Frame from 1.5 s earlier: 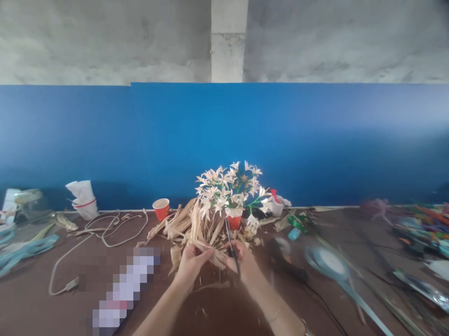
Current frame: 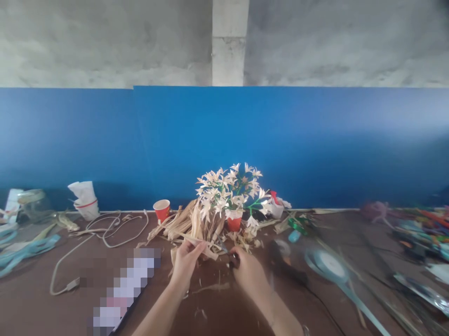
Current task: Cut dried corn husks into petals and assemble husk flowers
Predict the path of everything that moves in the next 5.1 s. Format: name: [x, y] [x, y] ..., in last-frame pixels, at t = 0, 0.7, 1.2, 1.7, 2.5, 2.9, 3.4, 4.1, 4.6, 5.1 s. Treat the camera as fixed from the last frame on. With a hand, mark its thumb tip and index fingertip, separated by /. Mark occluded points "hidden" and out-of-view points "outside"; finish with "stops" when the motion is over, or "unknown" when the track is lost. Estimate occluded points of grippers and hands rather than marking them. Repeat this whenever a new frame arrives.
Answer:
dark-handled scissors: [231, 257] [217, 262] [217, 262] [218, 263] [218, 266] [219, 269] [218, 271] [220, 272] stops
dried corn husk strip: [198, 245] [187, 238] [187, 239] [189, 238] [189, 236] [188, 233] [188, 234] [188, 235] [186, 238] [180, 241]
left hand: [206, 241]/[205, 246] [198, 236]/[196, 243] [200, 237]/[198, 243] [199, 237]/[197, 243] [201, 239]/[199, 246] [202, 243]/[201, 248] [202, 242]/[200, 249] [200, 240]/[200, 245] stops
right hand: [237, 266]/[230, 258] [215, 278]/[218, 278] [215, 274]/[219, 277] [216, 276]/[220, 277] [218, 283]/[222, 284] [221, 288]/[224, 289] [221, 293]/[221, 291] [221, 289]/[222, 288] [220, 286]/[222, 285] [218, 284]/[220, 284]

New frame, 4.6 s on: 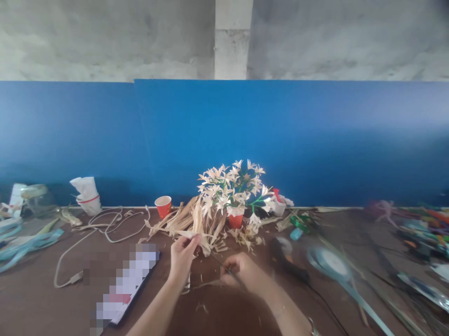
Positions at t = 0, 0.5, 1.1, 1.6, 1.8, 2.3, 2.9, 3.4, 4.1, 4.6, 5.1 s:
dark-handled scissors: [222, 265] [224, 266] [226, 265] [227, 266] [227, 266] [227, 259] [224, 263] [224, 264] [229, 254] [218, 259] [217, 256]
dried corn husk strip: [188, 234] [181, 237] [185, 239] [186, 239] [183, 235] [183, 225] [195, 227] [196, 230] [189, 238] [191, 247] [189, 250]
left hand: [201, 234]/[199, 243] [200, 237]/[199, 243] [202, 237]/[202, 235] [206, 237]/[204, 239] [202, 237]/[201, 238] [197, 233]/[197, 234] [207, 239]/[207, 243] [207, 240]/[208, 243] [204, 236]/[204, 241] [209, 241]/[210, 246] [206, 243]/[209, 244]
right hand: [222, 281]/[223, 281] [220, 279]/[221, 280] [220, 276]/[222, 278] [220, 275]/[223, 276] [221, 277]/[223, 277] [229, 277]/[229, 276] [228, 281]/[227, 280] [228, 282]/[228, 280] [229, 273]/[230, 270] [209, 275]/[214, 271] [206, 266]/[214, 271]

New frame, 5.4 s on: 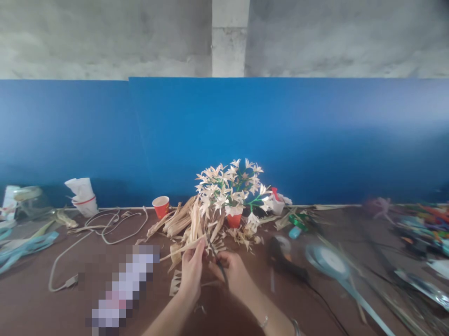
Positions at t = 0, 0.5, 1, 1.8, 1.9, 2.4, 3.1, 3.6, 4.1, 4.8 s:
dark-handled scissors: [215, 257] [229, 254] [230, 252] [223, 258] [217, 259] [215, 261] [216, 260] [217, 260] [217, 260] [217, 265]
dried corn husk strip: [187, 247] [206, 247] [208, 246] [186, 232] [185, 233] [186, 234] [186, 235] [186, 233] [189, 232] [193, 234]
left hand: [205, 240]/[207, 246] [220, 256]/[215, 266] [218, 251]/[215, 255] [202, 236]/[200, 243] [200, 235]/[198, 243] [202, 235]/[199, 245] [202, 235]/[199, 246] [200, 233]/[200, 244] [201, 234]/[203, 240] [204, 236]/[204, 248]
right hand: [206, 268]/[215, 272] [216, 262]/[222, 248] [217, 259]/[223, 247] [216, 264]/[219, 261] [212, 271]/[214, 269] [209, 276]/[211, 274] [210, 273]/[215, 273] [212, 275]/[217, 274] [215, 278]/[219, 279] [219, 287]/[222, 283]

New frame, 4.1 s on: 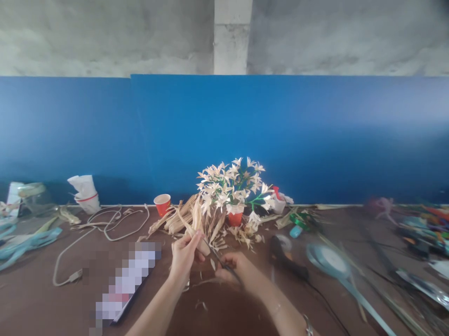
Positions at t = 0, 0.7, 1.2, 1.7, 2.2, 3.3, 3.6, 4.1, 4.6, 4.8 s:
dark-handled scissors: [218, 258] [218, 262] [219, 265] [218, 264] [219, 264] [225, 265] [226, 266] [226, 263] [223, 259] [223, 260]
right hand: [216, 275]/[219, 276] [219, 284]/[222, 281] [219, 281]/[223, 281] [219, 283]/[222, 281] [219, 282]/[222, 281] [215, 275]/[220, 276] [215, 274]/[221, 275] [219, 273]/[224, 273] [223, 275]/[226, 276] [225, 277]/[226, 277]

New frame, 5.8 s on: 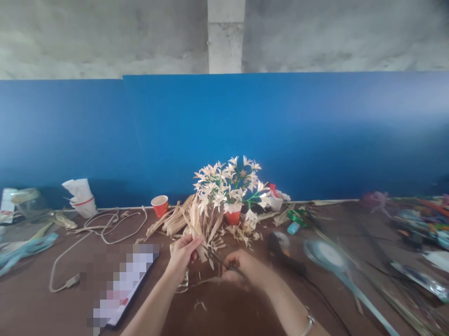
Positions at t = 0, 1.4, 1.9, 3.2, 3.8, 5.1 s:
right hand: [223, 278]/[225, 278] [214, 275]/[219, 274] [214, 270]/[219, 273] [214, 272]/[220, 275] [218, 274]/[222, 278] [218, 281]/[222, 280]

